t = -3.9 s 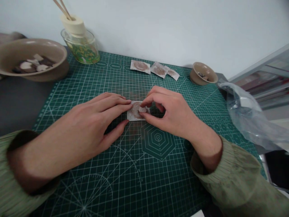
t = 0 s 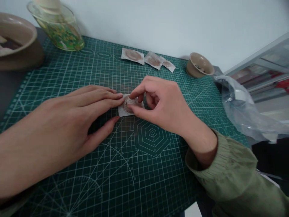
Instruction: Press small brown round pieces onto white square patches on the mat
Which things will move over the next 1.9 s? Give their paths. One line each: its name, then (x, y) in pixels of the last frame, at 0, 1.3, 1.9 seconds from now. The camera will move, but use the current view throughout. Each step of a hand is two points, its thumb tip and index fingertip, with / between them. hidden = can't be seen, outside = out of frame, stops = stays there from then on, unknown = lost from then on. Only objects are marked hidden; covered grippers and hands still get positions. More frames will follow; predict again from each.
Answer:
small round brown piece: (131, 102) (125, 105) (125, 106)
left hand: (118, 119)/(127, 103) (116, 108)/(117, 104) (116, 108)/(117, 106)
right hand: (129, 106)/(133, 102) (122, 135)/(127, 98) (123, 133)/(128, 99)

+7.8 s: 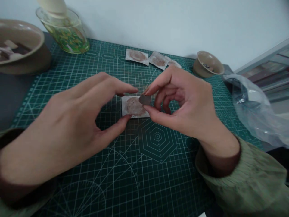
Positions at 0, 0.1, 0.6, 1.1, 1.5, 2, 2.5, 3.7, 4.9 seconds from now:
small round brown piece: (145, 100) (146, 101) (137, 103) (137, 103) (138, 102) (137, 104) (134, 107) (141, 106) (142, 107)
right hand: (141, 112)/(151, 102) (145, 111)/(152, 103) (144, 113)/(134, 105) (140, 108)/(134, 104) (138, 106)/(136, 103) (135, 107)/(136, 104) (133, 110)/(134, 107) (136, 110)/(136, 109) (137, 110)/(137, 108)

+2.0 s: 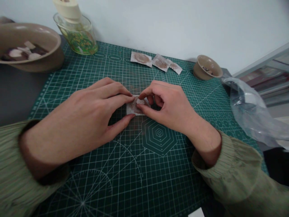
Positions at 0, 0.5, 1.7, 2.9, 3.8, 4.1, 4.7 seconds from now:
small round brown piece: (140, 102) (138, 105) (145, 105) (145, 106) (141, 109) stops
right hand: (139, 105)/(140, 103) (137, 108)/(138, 105) (140, 108)/(140, 107) (141, 108)/(140, 107) (140, 110)/(140, 109) stops

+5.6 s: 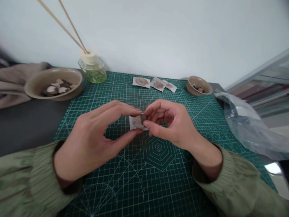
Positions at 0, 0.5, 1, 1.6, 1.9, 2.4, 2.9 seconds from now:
small round brown piece: (143, 118) (138, 124) stops
left hand: (138, 127)/(140, 115) (136, 125)/(137, 121) (136, 125)/(136, 124) stops
right hand: (136, 135)/(145, 119) (138, 144)/(143, 119) stops

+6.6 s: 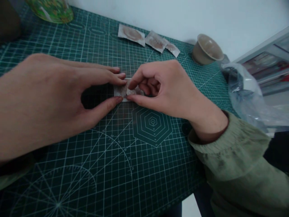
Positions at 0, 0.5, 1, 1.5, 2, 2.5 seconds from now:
small round brown piece: (131, 92) (136, 85) (133, 85) (133, 64) (137, 57) (140, 57)
right hand: (129, 96)/(132, 93) (133, 90)/(137, 88) (124, 91)/(128, 85) (133, 107)/(139, 56) (136, 107)/(144, 41) (137, 104)/(143, 41)

